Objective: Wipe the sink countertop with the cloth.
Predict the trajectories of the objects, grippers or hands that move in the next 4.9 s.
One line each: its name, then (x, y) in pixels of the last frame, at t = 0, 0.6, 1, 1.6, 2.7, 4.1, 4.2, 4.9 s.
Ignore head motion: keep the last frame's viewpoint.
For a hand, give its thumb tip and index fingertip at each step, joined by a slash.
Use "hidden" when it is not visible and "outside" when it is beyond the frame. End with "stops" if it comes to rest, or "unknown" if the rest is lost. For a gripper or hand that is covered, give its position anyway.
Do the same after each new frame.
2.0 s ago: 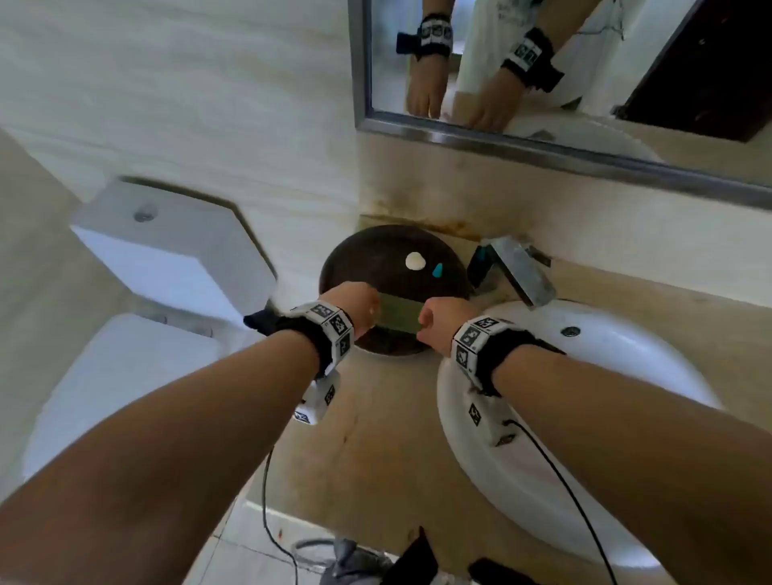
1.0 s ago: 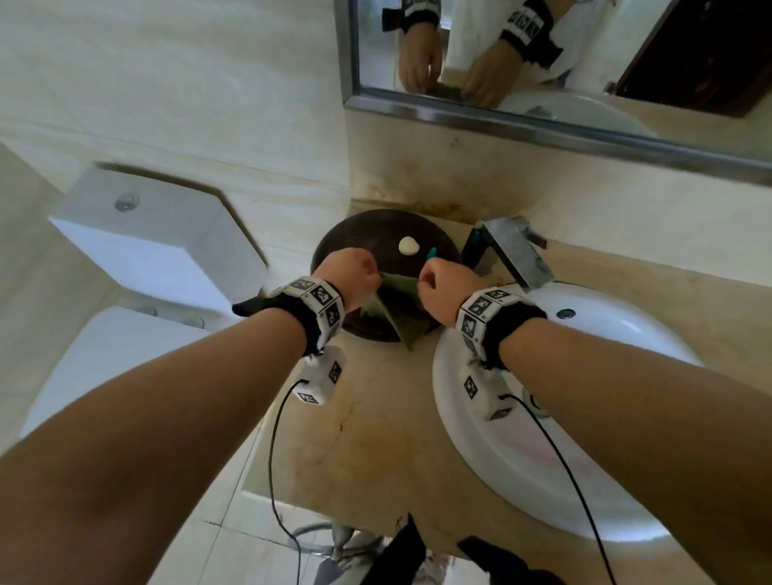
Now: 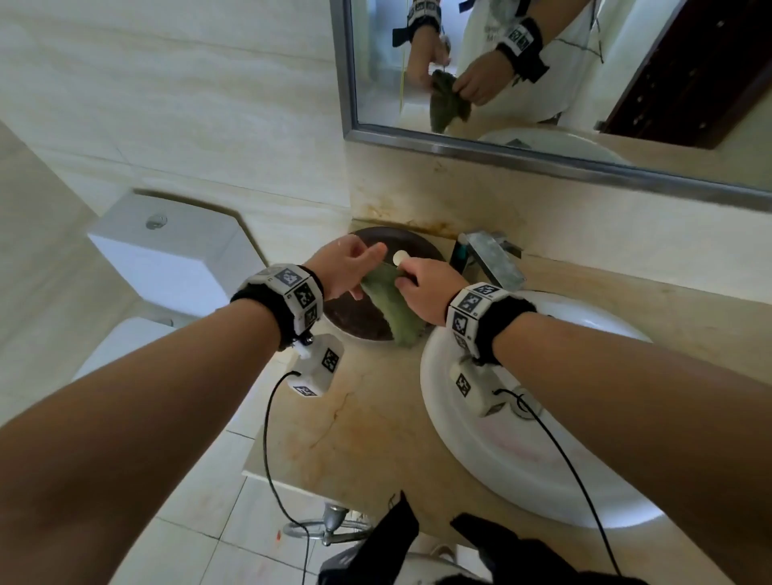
green cleaning cloth: (393, 302) (377, 366) (361, 367) (389, 390) (297, 388) (351, 407) (316, 404) (382, 429)
left hand: (384, 248)/(371, 262) (366, 371)/(376, 353) (370, 382)/(393, 349) (421, 430)/(422, 389) (320, 403)/(304, 364) (381, 427)/(372, 382) (350, 421)/(338, 378) (411, 453)/(406, 405)
right hand: (398, 276)/(400, 286) (433, 370)/(440, 354) (426, 378)/(442, 372) (424, 373)/(444, 365) (423, 376)/(444, 369) (420, 374)/(444, 370) (427, 368)/(440, 367) (432, 404)/(443, 398)

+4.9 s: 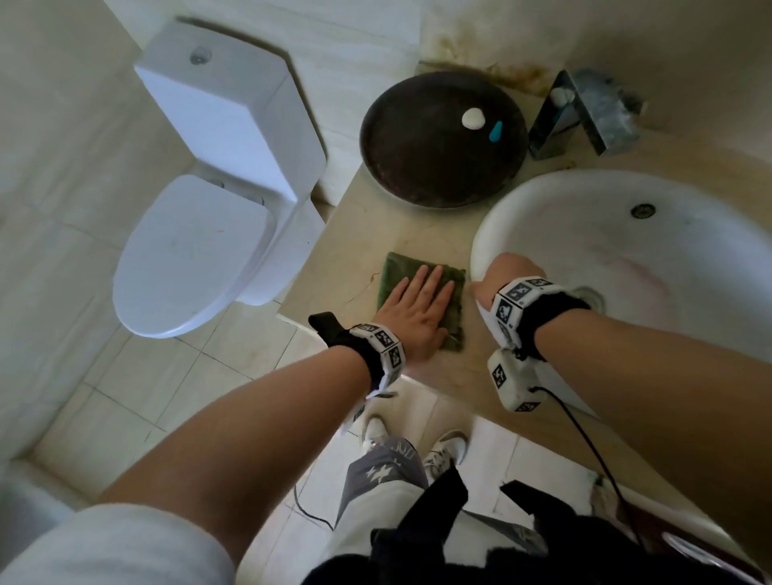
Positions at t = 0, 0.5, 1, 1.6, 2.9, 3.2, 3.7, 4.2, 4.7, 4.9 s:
green cleaning cloth: (421, 299) (329, 283) (412, 323) (382, 306) (387, 312) (396, 309) (326, 296) (410, 326) (325, 296) (383, 276)
left hand: (447, 326)/(450, 280) (352, 309)/(359, 265) (426, 360)/(444, 314) (398, 340)/(415, 294) (400, 356)/(427, 312) (418, 355)/(441, 310) (346, 336)/(367, 290) (423, 371)/(450, 330) (346, 329)/(367, 292) (407, 310)/(426, 271)

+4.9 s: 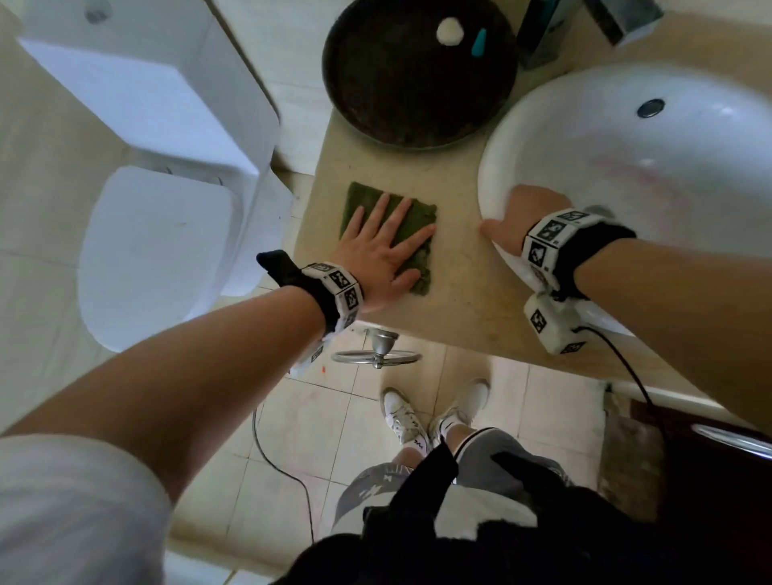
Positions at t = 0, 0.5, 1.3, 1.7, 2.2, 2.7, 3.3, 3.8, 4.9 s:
green cleaning cloth: (388, 236) (439, 269) (350, 188) (422, 239) (461, 289) (472, 286) (356, 249) (433, 252) (523, 324)
left hand: (422, 268)/(434, 221) (461, 312)/(484, 261) (393, 209)/(388, 161) (459, 276)/(468, 220) (479, 340)/(508, 290) (500, 334)/(522, 277) (391, 277)/(396, 226) (469, 290)/(478, 237) (453, 329)/(464, 266)
right hand: (484, 219)/(513, 213) (485, 218)/(514, 208) (488, 219)/(515, 212) (487, 215)/(515, 208) (486, 213)/(516, 202) (488, 212)/(516, 203) (487, 213)/(515, 200) (485, 212)/(518, 201) (489, 349)/(494, 295)

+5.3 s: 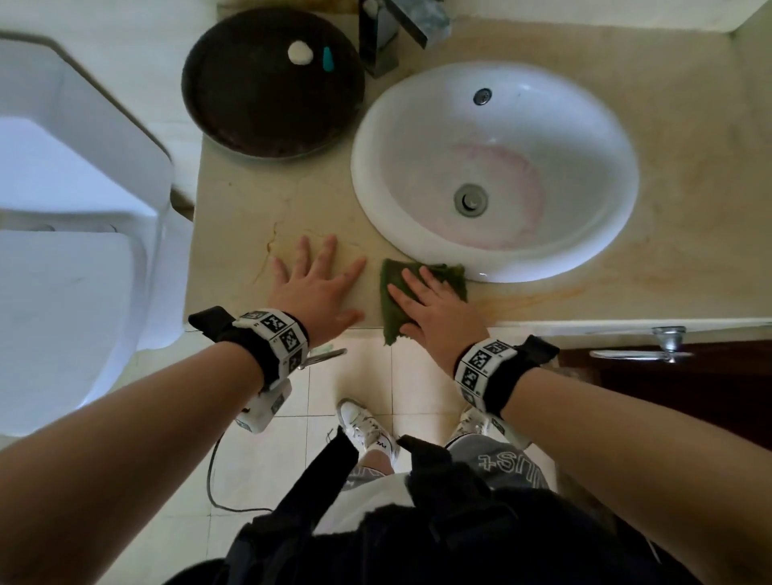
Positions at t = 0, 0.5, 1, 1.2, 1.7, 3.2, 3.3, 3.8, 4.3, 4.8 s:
green cleaning cloth: (422, 298) (483, 306) (512, 312) (480, 310) (516, 310) (610, 281) (640, 281) (592, 289) (665, 262) (700, 284)
left hand: (365, 311)/(364, 252) (420, 321)/(425, 269) (424, 320)/(429, 270) (423, 315)/(430, 271) (419, 301)/(430, 267) (571, 341)/(586, 302) (569, 340)/(587, 302) (548, 335)/(573, 309) (561, 338)/(576, 304) (643, 300)/(665, 275)
right hand: (400, 323)/(391, 281) (459, 338)/(457, 296) (483, 312)/(496, 288) (449, 313)/(461, 286) (484, 308)/(502, 289) (582, 285)/(590, 255) (613, 279)/(625, 249) (559, 287)/(576, 263) (638, 248)/(675, 236) (668, 277)/(690, 252)

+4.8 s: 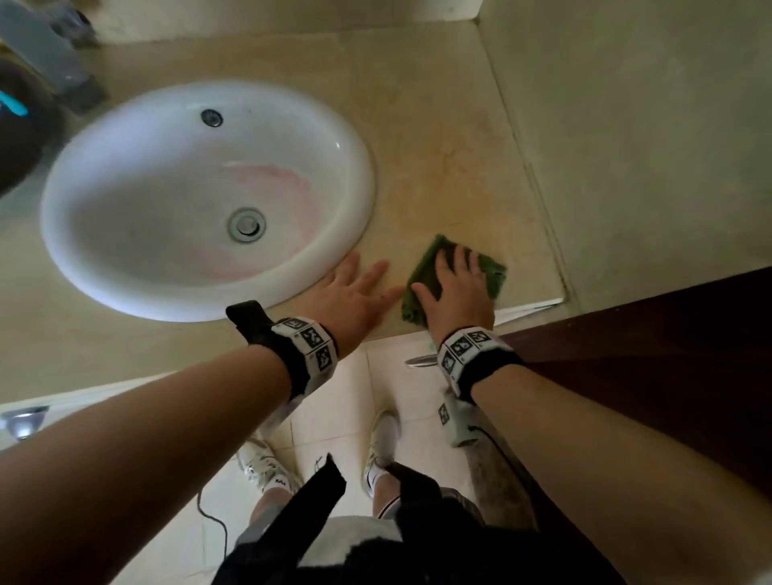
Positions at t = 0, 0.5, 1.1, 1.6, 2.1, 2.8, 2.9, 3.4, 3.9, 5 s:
green cleaning cloth: (454, 280) (485, 236) (524, 266) (435, 215) (508, 215) (463, 221) (453, 220) (375, 171) (440, 237) (503, 203)
left hand: (383, 310)/(405, 279) (384, 310)/(406, 280) (386, 325)/(410, 265) (385, 320)/(406, 257) (393, 315)/(404, 242) (384, 315)/(404, 258) (384, 315)/(405, 259) (381, 314)/(401, 262) (383, 320)/(401, 264) (407, 299)/(425, 233)
right hand: (418, 279)/(444, 248) (449, 235)/(477, 205) (495, 260)/(530, 235) (402, 221)/(415, 183) (481, 211)/(510, 183) (430, 226)/(447, 185) (417, 227)/(433, 187) (343, 181)/(344, 138) (413, 250)/(412, 207) (479, 198)/(508, 169)

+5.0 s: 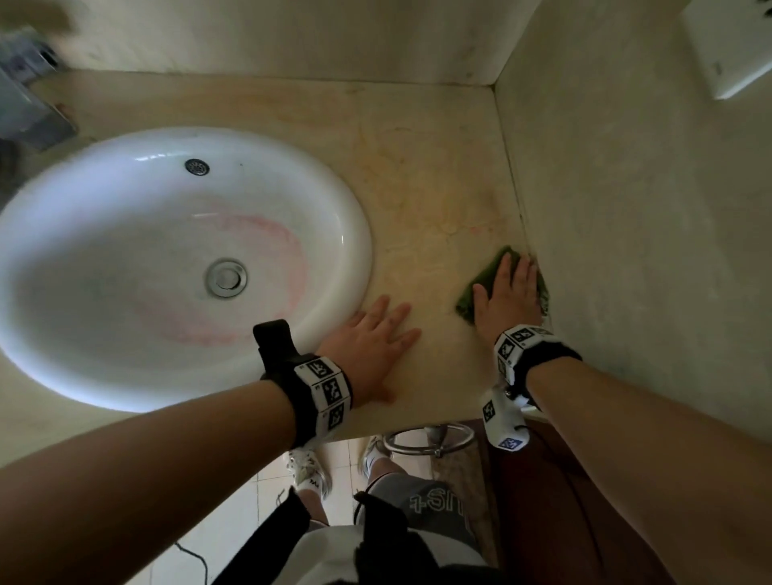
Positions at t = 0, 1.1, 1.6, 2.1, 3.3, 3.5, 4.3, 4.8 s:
green cleaning cloth: (503, 291) (453, 215) (397, 217) (460, 264) (443, 262) (492, 273) (410, 176) (403, 183)
left hand: (393, 394)/(420, 321) (393, 392)/(426, 321) (391, 392)/(422, 321) (392, 396)/(424, 323) (391, 396)/(422, 326) (400, 370)/(431, 303) (406, 343)/(437, 267) (405, 199)/(427, 172)
right hand: (479, 283)/(511, 255) (420, 218)/(440, 181) (369, 220)/(361, 188) (429, 269)/(436, 230) (408, 272)/(419, 228) (458, 274)/(478, 239) (374, 186)/(375, 149) (413, 228)/(445, 199)

